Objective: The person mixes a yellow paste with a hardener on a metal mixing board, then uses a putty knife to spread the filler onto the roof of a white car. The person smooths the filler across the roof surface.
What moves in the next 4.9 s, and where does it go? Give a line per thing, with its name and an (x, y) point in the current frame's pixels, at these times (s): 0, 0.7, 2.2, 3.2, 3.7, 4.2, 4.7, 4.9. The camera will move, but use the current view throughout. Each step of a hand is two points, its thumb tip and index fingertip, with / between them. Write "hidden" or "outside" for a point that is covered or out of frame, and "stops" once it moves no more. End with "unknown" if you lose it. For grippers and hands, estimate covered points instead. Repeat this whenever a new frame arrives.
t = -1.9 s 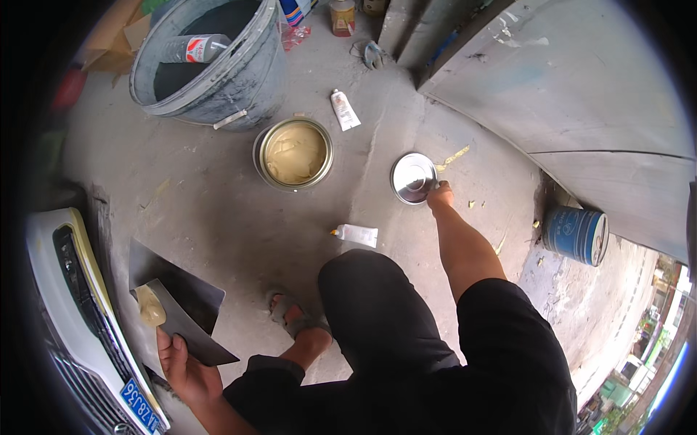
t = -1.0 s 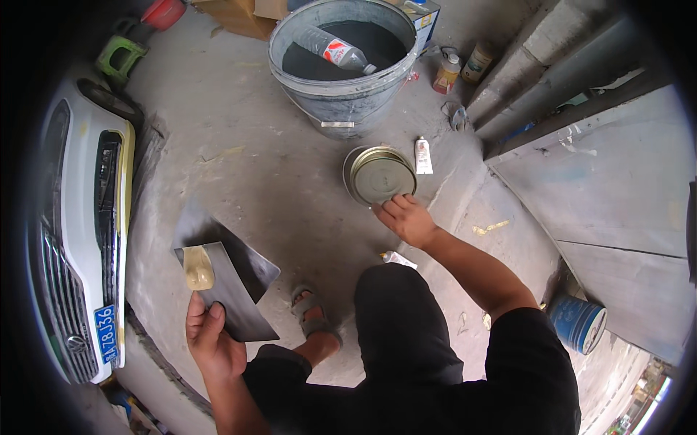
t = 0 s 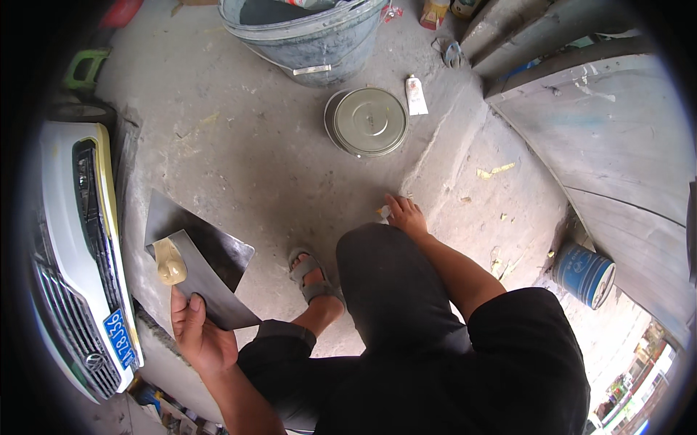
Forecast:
white hardener tube with orange nozzle: (387, 212) (387, 216) (441, 187) (306, 336) (251, 417) outside outside outside
metal mixing plate with yellow filler: (203, 282) (216, 272) (264, 216) (320, 179) (323, 177) (326, 178) (326, 188) (330, 187)
dark metal putty scraper: (215, 239) (226, 232) (236, 144) (290, 120) (294, 122) (298, 124) stops
left hand: (192, 303)/(179, 265) (205, 293)/(193, 256) (248, 230)/(248, 199) (306, 194)/(301, 170) (310, 195)/(305, 169) (313, 199)/(308, 170) (313, 204)/(313, 175) (318, 203)/(315, 174)
right hand: (392, 215)/(387, 195) (394, 219)/(388, 203) (435, 176)/(456, 143) (364, 186)/(360, 139) (364, 184)/(363, 135) (365, 181)/(364, 135) (375, 183)/(368, 137) (373, 180)/(366, 141)

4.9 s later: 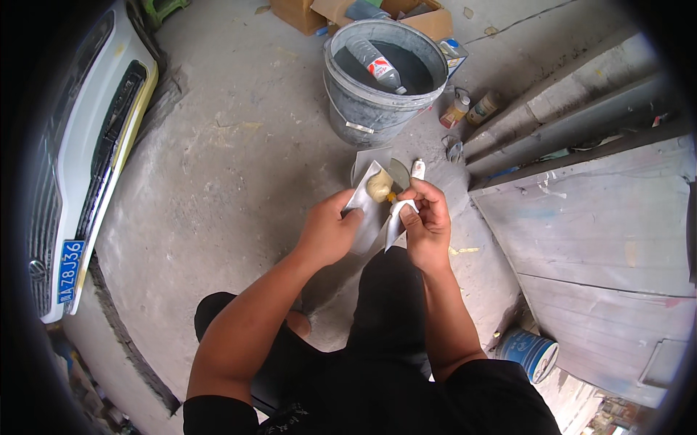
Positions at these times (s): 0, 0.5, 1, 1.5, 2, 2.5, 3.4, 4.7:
white hardener tube with orange nozzle: (397, 220) (388, 216) (397, 215) (460, 193) (392, 165) (388, 153) hidden hidden
metal mixing plate with yellow filler: (369, 206) (367, 205) (368, 207) (358, 206) (304, 188) (273, 242) hidden hidden
dark metal putty scraper: (366, 160) (365, 160) (364, 158) (366, 149) (297, 128) (261, 170) hidden hidden
left hand: (360, 212)/(360, 195) (359, 212)/(360, 196) (358, 212)/(363, 197) (349, 206)/(359, 192) (291, 195)/(296, 172) (258, 258)/(266, 232) unknown
right hand: (403, 207)/(411, 181) (400, 209)/(406, 185) (404, 204)/(417, 177) (453, 187)/(463, 167) (391, 184)/(387, 165) (385, 306)/(381, 297) unknown

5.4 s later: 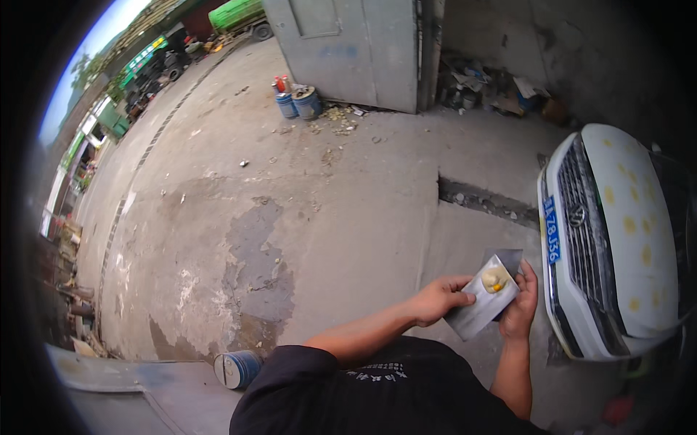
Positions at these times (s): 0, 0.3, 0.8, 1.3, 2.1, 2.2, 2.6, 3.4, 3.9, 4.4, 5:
metal mixing plate with yellow filler: (481, 299) (491, 283) (523, 298) (523, 301) (508, 317) (507, 318) (513, 285) (516, 274) (514, 295) (514, 292) (492, 312)
dark metal putty scraper: (505, 264) (536, 308) (530, 330) (522, 336) (545, 314) (543, 311) (541, 335) (517, 323) (553, 317) (517, 321) (529, 304)
left hand: (475, 298)/(487, 288) (483, 287)/(491, 263) (513, 308)/(526, 285) (512, 313)/(528, 290) (500, 314)/(515, 298) (498, 317)/(514, 300) (506, 294)/(528, 270) (505, 298)/(516, 270) (503, 299)/(513, 267) (507, 295)/(523, 280) (478, 285)/(507, 298)
right hand: (511, 284)/(521, 259) (545, 313)/(559, 290) (539, 337)/(550, 315) (530, 338)/(537, 318) (545, 343)/(545, 327) (544, 339)/(542, 321) (552, 342)/(557, 316) (530, 327)/(531, 300) (561, 318)/(562, 296) (530, 322)/(533, 300) (537, 338)/(532, 321)

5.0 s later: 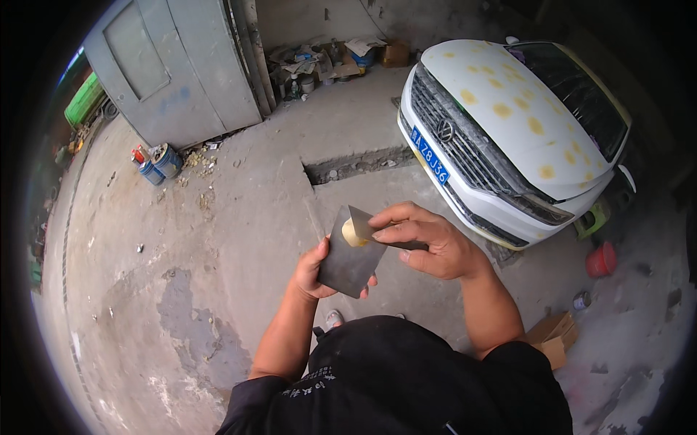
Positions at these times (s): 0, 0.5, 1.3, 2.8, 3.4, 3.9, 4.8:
metal mixing plate with yellow filler: (352, 254) (348, 222) (351, 249) (338, 220) (347, 252) (351, 210) (333, 223)
dark metal putty scraper: (370, 226) (362, 216) (392, 203) (362, 193) (375, 201) (382, 239) (351, 221)
left hand: (318, 238)/(364, 233) (330, 222)/(350, 200) (312, 231)/(359, 218) (321, 223)/(331, 199) (307, 233)/(355, 227) (344, 229)/(352, 201) (315, 223)/(331, 202)
right hand: (409, 253)/(380, 240) (388, 241)/(362, 221) (417, 226)/(397, 208) (381, 229)/(358, 208) (406, 222)/(380, 209) (392, 232)/(379, 209) (381, 231)/(360, 208)

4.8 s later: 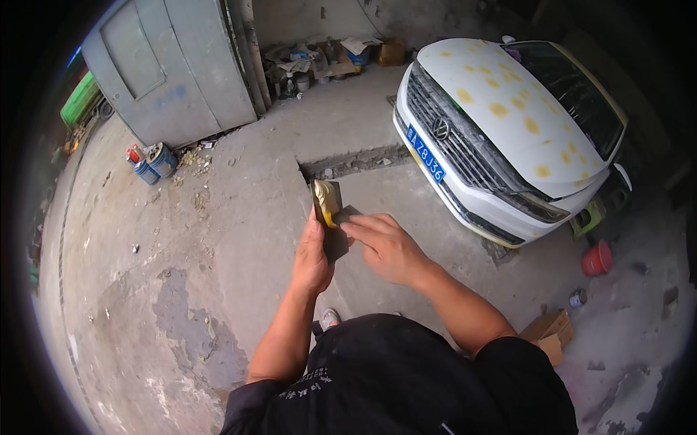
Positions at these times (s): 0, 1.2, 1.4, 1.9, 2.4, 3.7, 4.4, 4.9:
metal mixing plate with yellow filler: (330, 221) (338, 232) (339, 243) (334, 225) (327, 215) (342, 244) (322, 207) (343, 227)
dark metal putty scraper: (348, 219) (375, 239) (400, 214) (392, 190) (356, 213) (363, 208) (349, 210) (402, 199)
left hand: (312, 221)/(328, 200) (331, 238)/(340, 213) (311, 238)/(341, 223) (308, 224)/(337, 205) (305, 212)/(326, 193) (303, 229)/(349, 221) (308, 209)/(323, 187) (299, 220)/(348, 205)
right hand: (379, 229)/(357, 206) (386, 230)/(372, 206) (407, 228)/(394, 199) (390, 210)/(371, 186) (377, 231)/(349, 212) (392, 230)/(365, 215) (373, 227)/(347, 207) (413, 221)/(402, 196)

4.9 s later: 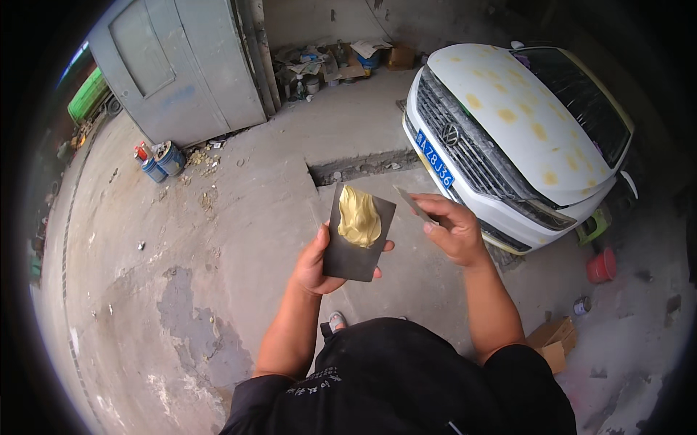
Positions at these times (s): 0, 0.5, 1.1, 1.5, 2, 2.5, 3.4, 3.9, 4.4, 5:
metal mixing plate with yellow filler: (358, 233) (366, 230) (341, 224) (336, 227) (340, 233) (355, 227) (342, 216) (356, 253) (355, 219) (355, 239)
dark metal putty scraper: (417, 207) (402, 225) (356, 207) (365, 218) (412, 210) (392, 231) (359, 193) (375, 201) (387, 244) (387, 192)
left hand: (316, 225)/(363, 211) (348, 240)/(366, 217) (319, 225)/(342, 201) (311, 223)/(337, 204) (301, 228)/(345, 209) (339, 237)/(354, 215) (323, 218)/(333, 195) (316, 233)/(365, 226) (348, 236)/(361, 209) (317, 230)/(355, 218)
right hand: (428, 229)/(418, 204) (419, 216)/(408, 184) (385, 234)/(364, 213) (391, 242)/(360, 226) (425, 227)/(415, 200) (406, 218)/(393, 188) (383, 229)/(362, 208) (410, 225)/(387, 211) (396, 232)/(386, 210) (404, 214)/(386, 194)

